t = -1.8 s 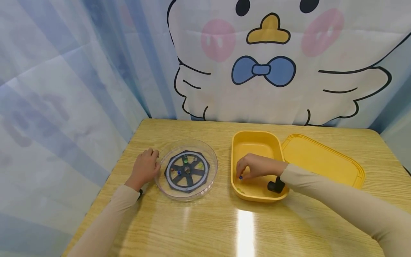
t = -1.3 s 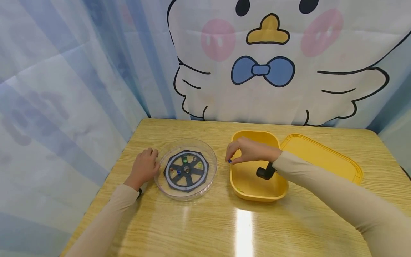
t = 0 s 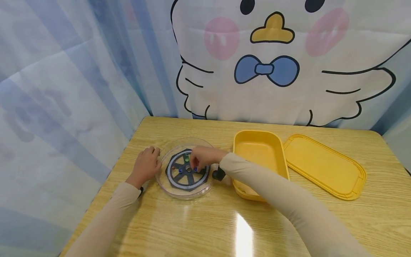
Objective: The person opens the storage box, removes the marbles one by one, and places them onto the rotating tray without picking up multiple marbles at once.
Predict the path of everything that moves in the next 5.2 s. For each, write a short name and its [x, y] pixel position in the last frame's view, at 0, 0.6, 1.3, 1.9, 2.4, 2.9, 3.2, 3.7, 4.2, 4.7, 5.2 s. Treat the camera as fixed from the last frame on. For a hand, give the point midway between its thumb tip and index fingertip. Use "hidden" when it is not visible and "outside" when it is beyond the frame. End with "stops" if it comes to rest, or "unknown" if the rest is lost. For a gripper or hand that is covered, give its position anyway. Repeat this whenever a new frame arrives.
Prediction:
right hand: [197, 170] [198, 172] [197, 171] [196, 166] [214, 159] [242, 175] [243, 183] [242, 188] [242, 190] [244, 190] [247, 186]

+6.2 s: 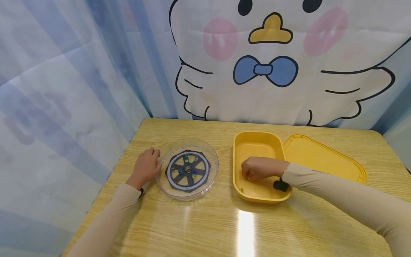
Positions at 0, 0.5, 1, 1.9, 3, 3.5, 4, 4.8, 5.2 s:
yellow-green marble: hidden hidden [241, 159] [200, 148] [193, 154] stops
right hand: [248, 179] [249, 177] [240, 162] [202, 148] [194, 153] [194, 154] [194, 149] [229, 160] [240, 175]

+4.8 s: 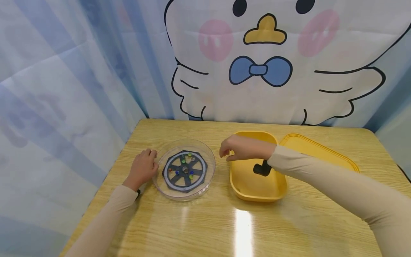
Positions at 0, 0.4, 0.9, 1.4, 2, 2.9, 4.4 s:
yellowish glass marble: [239, 190] [239, 190] hidden hidden [242, 187] [242, 170] [192, 164]
right hand: [225, 160] [237, 175] [241, 189] [242, 191] [243, 188] [239, 173] [197, 164]

